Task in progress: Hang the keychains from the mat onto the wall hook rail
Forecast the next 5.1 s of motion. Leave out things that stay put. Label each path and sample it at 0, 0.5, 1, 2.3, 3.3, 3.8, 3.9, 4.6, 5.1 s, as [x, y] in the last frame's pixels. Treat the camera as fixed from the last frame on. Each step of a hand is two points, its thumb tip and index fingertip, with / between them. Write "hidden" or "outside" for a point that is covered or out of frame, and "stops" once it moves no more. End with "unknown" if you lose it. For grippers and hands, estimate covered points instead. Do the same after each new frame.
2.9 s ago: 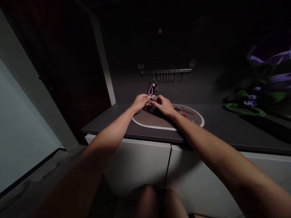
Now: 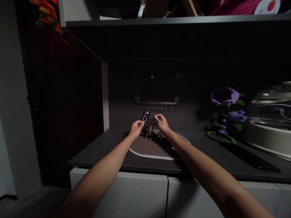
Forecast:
keychain with brown strap: [151, 125] [151, 115] stops
left hand: [145, 123]/[145, 124] [144, 124]/[145, 125] [144, 123]/[144, 125] [142, 123]/[143, 125] [141, 134]/[143, 133] [141, 135]/[143, 135] [141, 135]/[143, 135] [142, 128]/[143, 130] [146, 127]/[146, 129]
right hand: [154, 116]/[156, 117] [154, 106]/[154, 108] [153, 107]/[152, 109] [153, 114]/[151, 112] [149, 130]/[146, 127] [148, 131]/[145, 130] [148, 131]/[145, 130] stops

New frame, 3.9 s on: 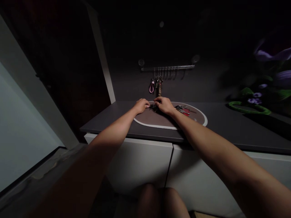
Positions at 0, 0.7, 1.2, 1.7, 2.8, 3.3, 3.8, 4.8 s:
small metal key bunch: [153, 107] [152, 105] [151, 103] [151, 103] [155, 102] [164, 94] [165, 82] [163, 83]
left hand: [149, 106]/[151, 107] [149, 99]/[151, 101] [154, 97]/[153, 100] [152, 96]/[152, 99] stops
right hand: [156, 102]/[153, 101] [154, 103]/[152, 102] [153, 103]/[154, 100] [154, 100]/[153, 99] [158, 95]/[157, 97] [164, 89]/[163, 90] [167, 75]/[165, 77] [166, 77]/[165, 79]

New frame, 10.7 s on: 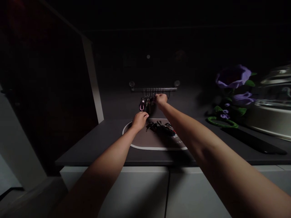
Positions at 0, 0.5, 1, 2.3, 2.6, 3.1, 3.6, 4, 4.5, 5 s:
key bunch with round tag: hidden hidden hidden [153, 127] [153, 127] [153, 127] [153, 127] [150, 127] [146, 124] [143, 123]
left hand: [148, 115]/[149, 116] [147, 116]/[149, 117] [148, 116]/[150, 118] [150, 118]/[152, 119] [152, 117]/[154, 117] [151, 121]/[152, 121] [150, 122]/[151, 123] [146, 120]/[148, 123] [142, 117]/[143, 118] [139, 116]/[141, 116]

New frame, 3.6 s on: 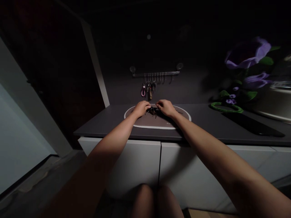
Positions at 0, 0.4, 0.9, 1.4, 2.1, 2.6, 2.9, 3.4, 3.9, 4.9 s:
keychain with black fob: hidden hidden hidden hidden [147, 105] [148, 106] [151, 103] [157, 91] [159, 86] [157, 85]
key bunch with round tag: [151, 111] [150, 111] [146, 108] [143, 106] [140, 105] [141, 105] [143, 104] [147, 105] stops
left hand: [150, 106]/[151, 107] [147, 104]/[148, 107] [142, 101]/[144, 103] [140, 101]/[141, 100] [135, 99]/[137, 98] [135, 99]/[137, 98] [139, 97]/[140, 97] [144, 97]/[145, 97] stops
right hand: [157, 104]/[155, 105] [157, 106]/[155, 105] [157, 107]/[155, 106] [154, 107]/[153, 106] [149, 109]/[150, 109] [150, 105]/[150, 105] [150, 100]/[150, 101] [157, 87]/[157, 89] [161, 79]/[160, 80] [158, 88]/[158, 88]

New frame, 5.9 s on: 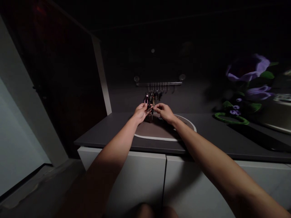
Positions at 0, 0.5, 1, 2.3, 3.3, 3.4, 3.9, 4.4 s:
key bunch with round tag: [150, 112] [154, 112] [161, 109] [164, 97] stops
left hand: [148, 104]/[148, 105] [152, 107]/[151, 108] [154, 109]/[153, 107] [152, 109]/[152, 108] [152, 110]/[152, 109] [152, 110]/[151, 109] [158, 113]/[157, 111] [163, 116]/[165, 116]
right hand: [153, 108]/[154, 109] [156, 105]/[157, 106] [162, 100]/[161, 103] [167, 88]/[166, 89] [166, 95]/[168, 94] [166, 97]/[168, 95] [169, 102]/[170, 100] [170, 112]/[170, 111]

